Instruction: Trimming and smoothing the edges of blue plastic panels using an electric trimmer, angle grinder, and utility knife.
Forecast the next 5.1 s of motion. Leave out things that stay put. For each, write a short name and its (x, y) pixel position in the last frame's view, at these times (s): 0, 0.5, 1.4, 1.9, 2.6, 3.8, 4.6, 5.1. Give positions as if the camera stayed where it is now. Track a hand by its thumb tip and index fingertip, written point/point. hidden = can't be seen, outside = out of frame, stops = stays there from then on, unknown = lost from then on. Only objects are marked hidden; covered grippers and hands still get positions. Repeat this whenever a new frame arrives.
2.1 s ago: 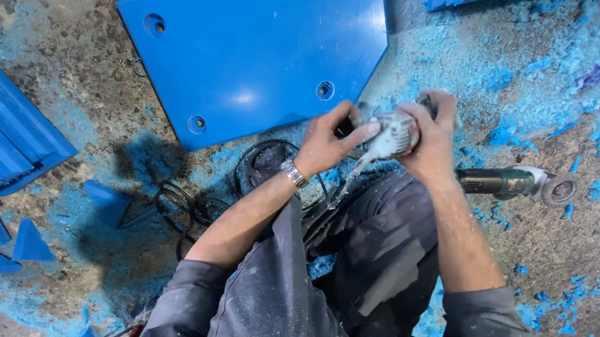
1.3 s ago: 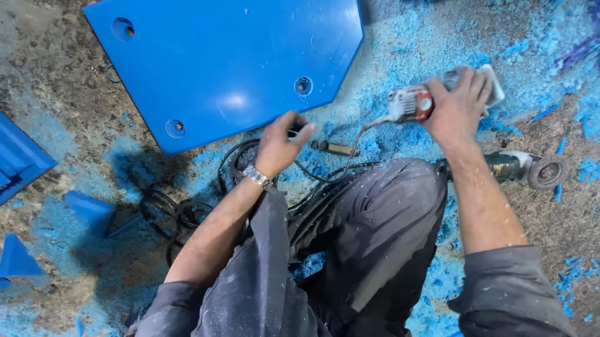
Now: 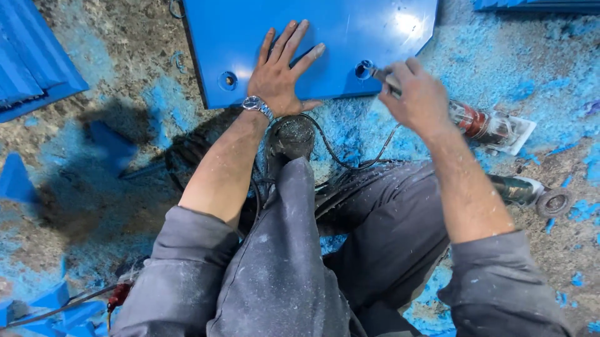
small utility knife: (387, 80) (385, 60) (379, 73) (376, 79) (378, 57) outside outside outside
left hand: (318, 107)/(325, 45) (319, 106)/(326, 46) (319, 108)/(326, 44) (318, 108)/(327, 47) (321, 103)/(327, 45) (341, 25)/outside (342, 26)/outside (341, 31)/outside
right hand: (382, 95)/(391, 74) (385, 70)/(392, 57) (369, 68)/(379, 64) (373, 85)/(387, 83) (380, 53)/(392, 50) outside outside unknown

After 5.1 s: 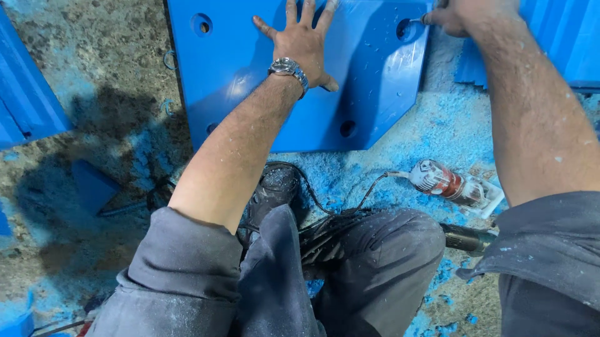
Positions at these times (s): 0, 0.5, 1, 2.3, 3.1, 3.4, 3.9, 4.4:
small utility knife: (384, 44) (354, 59) (250, 13) hidden (240, 95) (243, 94) (241, 94) (238, 93)
left hand: (334, 90)/(333, 2) (254, 92)/(208, 57) (254, 108)/(201, 73) (255, 109)/(200, 74) (264, 130)/(210, 85) (262, 127)/(205, 82) (253, 126)/(197, 81) (261, 134)/(199, 82)

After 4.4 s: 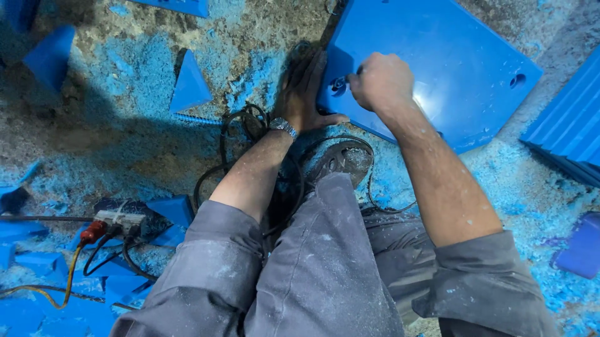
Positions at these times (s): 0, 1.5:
small utility knife: (349, 80) (402, 153)
left hand: (345, 123)/(321, 55) (319, 127)/(327, 102)
right hand: (351, 79)/(366, 81) (396, 167)/(410, 151)

